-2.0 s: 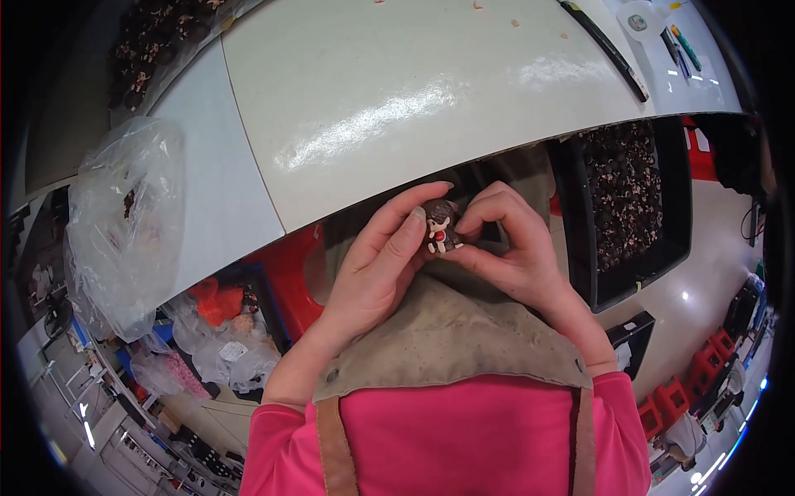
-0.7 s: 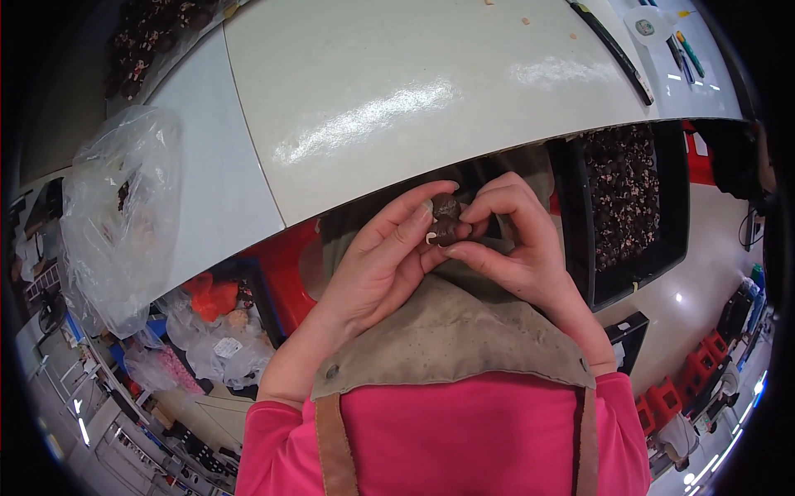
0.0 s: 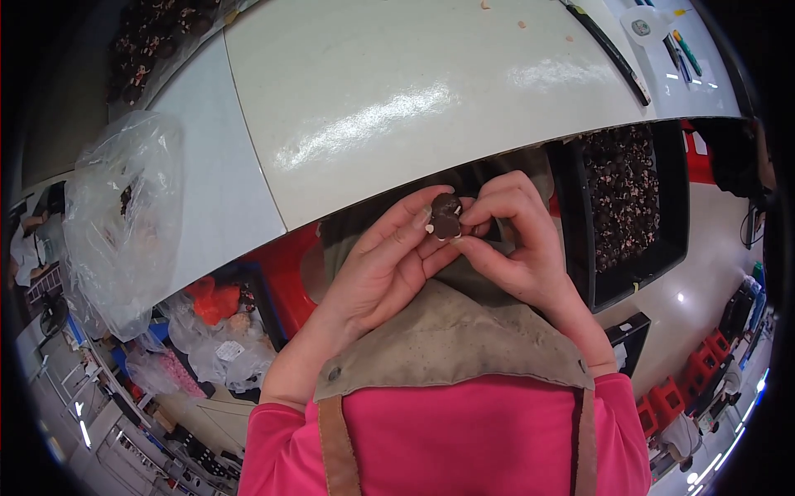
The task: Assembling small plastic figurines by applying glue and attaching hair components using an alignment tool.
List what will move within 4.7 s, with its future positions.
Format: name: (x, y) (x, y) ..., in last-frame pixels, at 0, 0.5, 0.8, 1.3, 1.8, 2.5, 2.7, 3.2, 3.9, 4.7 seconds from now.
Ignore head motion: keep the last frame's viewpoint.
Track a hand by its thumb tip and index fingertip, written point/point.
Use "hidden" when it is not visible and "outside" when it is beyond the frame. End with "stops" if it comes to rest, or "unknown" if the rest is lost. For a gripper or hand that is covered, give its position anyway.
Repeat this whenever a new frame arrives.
right hand: (461, 242)/(471, 217) (464, 245)/(469, 228) (465, 245)/(470, 229) (466, 244)/(470, 230) (465, 246)/(468, 232) (444, 254)/(458, 184) (439, 258)/(450, 187) (437, 262)/(442, 204) (444, 253)/(442, 193) (445, 251)/(444, 189)

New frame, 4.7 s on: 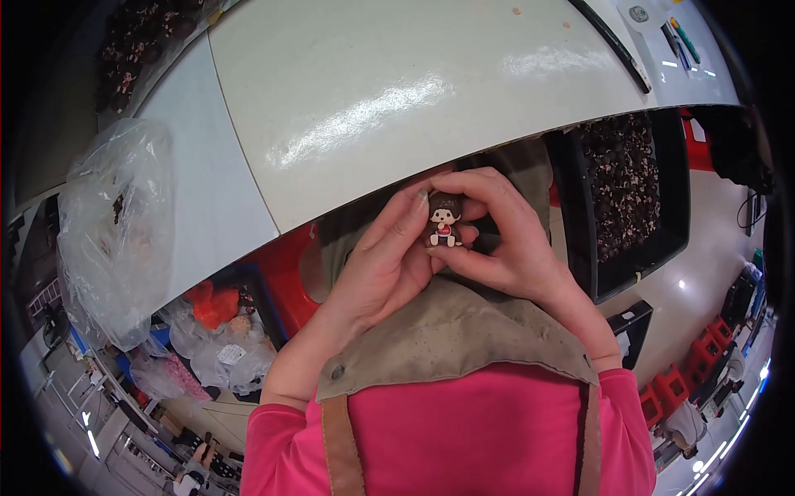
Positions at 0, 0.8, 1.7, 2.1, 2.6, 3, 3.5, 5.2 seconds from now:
small brown-haired figurine: (443, 221) (444, 227) (447, 225) (452, 226) (477, 209) hidden hidden hidden
left hand: (412, 196)/(448, 175) (416, 200)/(449, 177) (421, 198)/(453, 174) (428, 198)/(455, 174) (428, 202)/(458, 175) (218, 19)/outside unknown
right hand: (445, 248)/(442, 185) (441, 265)/(442, 197) (447, 256)/(448, 196) (454, 256)/(460, 191) (475, 238)/(491, 165) (615, 179)/(627, 168) (597, 186)/(597, 180) (477, 254)/(502, 219)

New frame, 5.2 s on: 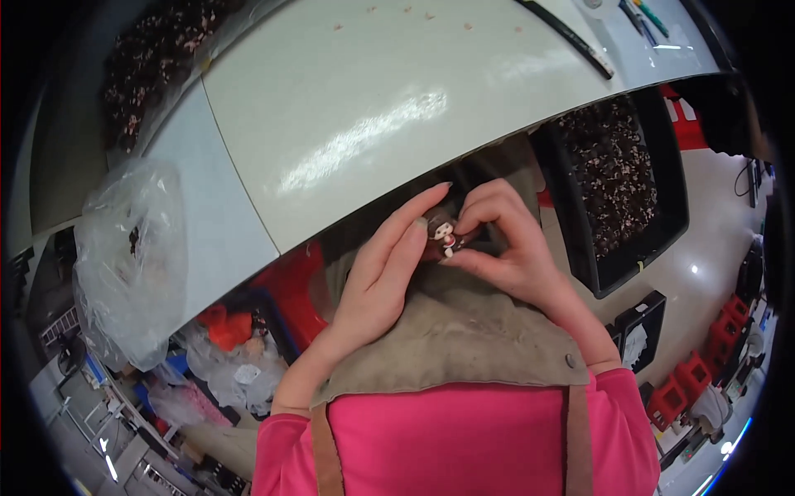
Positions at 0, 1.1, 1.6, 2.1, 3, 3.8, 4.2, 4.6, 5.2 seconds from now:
small brown-haired figurine: (442, 233) (424, 235) hidden hidden (307, 176) (304, 165) (346, 196) (418, 233) (423, 230)
black utility knife: (568, 33) (568, 33) (565, 23) (571, 31) (565, 62) outside (585, 95) (566, 215) (551, 287)
right hand: (449, 261)/(466, 228) (468, 246)/(480, 218) (578, 39)/(583, 29) (589, 55)/(569, 28) (584, 65)/(571, 45) outside (599, 65)/(543, 25) (626, 280)/(580, 247) (528, 320)/(530, 296)

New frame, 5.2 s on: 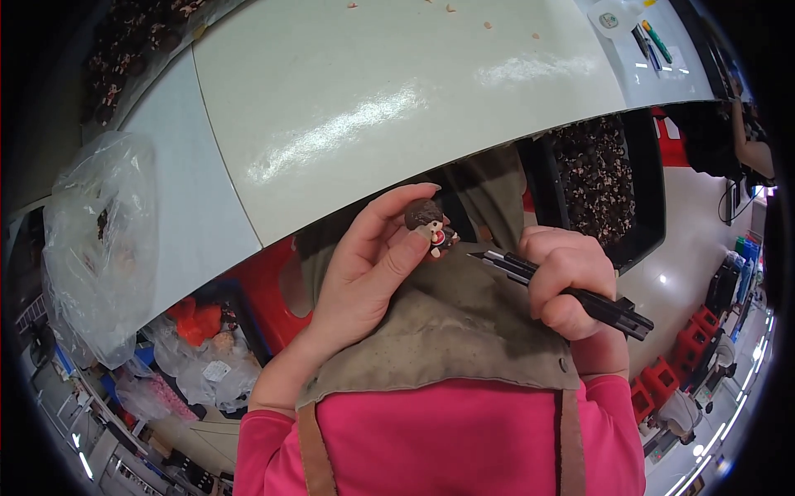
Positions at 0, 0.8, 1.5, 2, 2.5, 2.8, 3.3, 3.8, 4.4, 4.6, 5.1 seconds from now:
small brown-haired figurine: (430, 226) (433, 229) (425, 224) (422, 224) (428, 236) (426, 240) (422, 235) (429, 248) (425, 259) stops
black utility knife: (565, 291) (547, 293) (531, 280) (539, 270) (551, 277) (546, 276) (542, 260) (540, 254) (536, 287) (535, 291) (526, 295)
left hand: (421, 234)/(427, 187) (428, 238)/(434, 192) (423, 237)/(419, 191) (423, 241)/(415, 192) (426, 253)/(425, 207) (427, 258)/(421, 209) (425, 254)/(416, 210) (437, 261)/(438, 226) (440, 274)/(452, 231) (442, 276)/(452, 232) (446, 276)/(450, 241)
right hand: (552, 325)/(540, 299) (502, 322)/(524, 296) (513, 261)/(513, 292) (524, 232)/(520, 279) (512, 251)/(528, 284) (514, 240)/(526, 285) (519, 221)/(521, 275) (515, 220)/(528, 272) (504, 293)/(518, 295) (497, 293)/(514, 296) (477, 297)/(503, 295)

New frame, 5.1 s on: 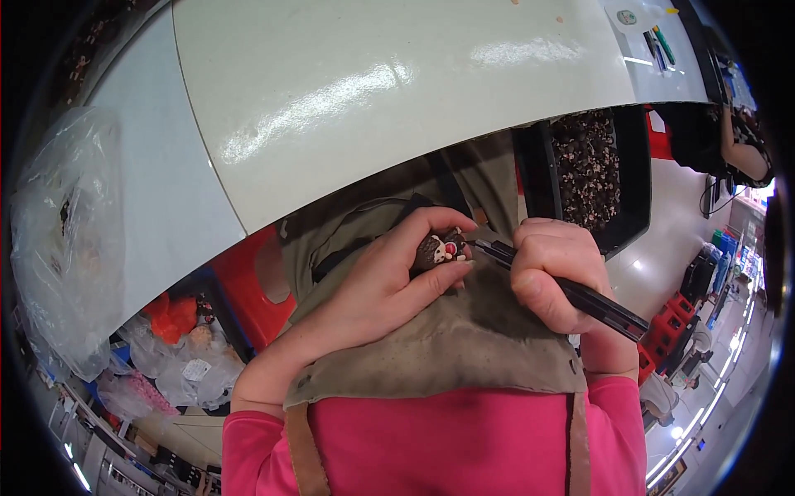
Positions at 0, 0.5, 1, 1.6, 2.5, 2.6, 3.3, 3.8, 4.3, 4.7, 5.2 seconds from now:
small brown-haired figurine: (441, 249) (438, 249) (438, 243) (451, 238) (450, 220) (445, 221) (442, 225) (453, 224) (451, 213) (453, 219) (443, 220)
black utility knife: (560, 286) (555, 275) (554, 259) (567, 268) (562, 248) (562, 248) (551, 279) (546, 299) (547, 278) (552, 300) (547, 299)
left hand: (463, 265)/(466, 226) (463, 266)/(466, 224) (461, 261)/(464, 214) (440, 234)/(464, 205) (444, 233)/(449, 183) (440, 227)/(447, 182) (417, 207)/(442, 190) (430, 218)/(455, 200) (426, 216)/(444, 186) (424, 196)/(461, 188) (439, 218)/(458, 188)
right hand: (513, 290)/(531, 286) (510, 259)/(532, 277) (522, 225)/(524, 276) (526, 239)/(535, 275) (538, 218)/(529, 248) (535, 220)/(527, 248) (511, 275)/(514, 273) (490, 321)/(509, 300) (516, 271)/(512, 283) (505, 312)/(516, 300) (497, 312)/(509, 304)

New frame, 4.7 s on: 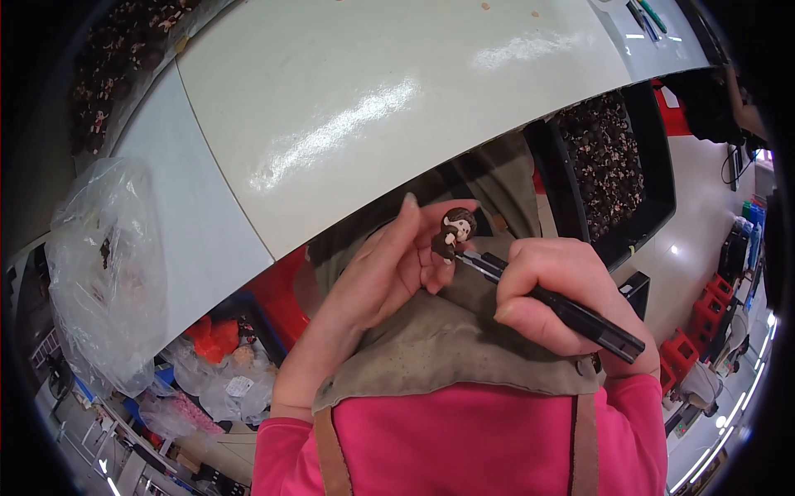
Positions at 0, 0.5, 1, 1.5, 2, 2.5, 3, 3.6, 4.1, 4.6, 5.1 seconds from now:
small brown-haired figurine: (455, 232) (447, 234) (440, 224) (439, 226) (433, 221) (436, 221) (441, 227) (445, 228) (444, 229) (439, 223) (439, 223)
black utility knife: (549, 301) (546, 300) (542, 286) (541, 295) (536, 275) (551, 267) (555, 292) (550, 287) (547, 282) (538, 259) (542, 264)
left hand: (422, 214)/(462, 200) (440, 233)/(460, 201) (438, 233)/(444, 189) (437, 236)/(439, 193) (433, 231)/(430, 191) (433, 229)/(435, 193) (437, 234)/(444, 195) (440, 237)/(446, 196) (441, 238)/(442, 198) (437, 228)/(441, 195) (434, 227)/(440, 197)
right hand: (500, 316)/(516, 304) (495, 317)/(512, 308) (501, 284)/(511, 294) (498, 291)/(510, 293) (507, 255)/(513, 279) (557, 241)/(543, 277) (525, 291)/(530, 299) (514, 279)/(524, 292) (517, 265)/(520, 288) (540, 225)/(523, 270) (534, 228)/(523, 271)

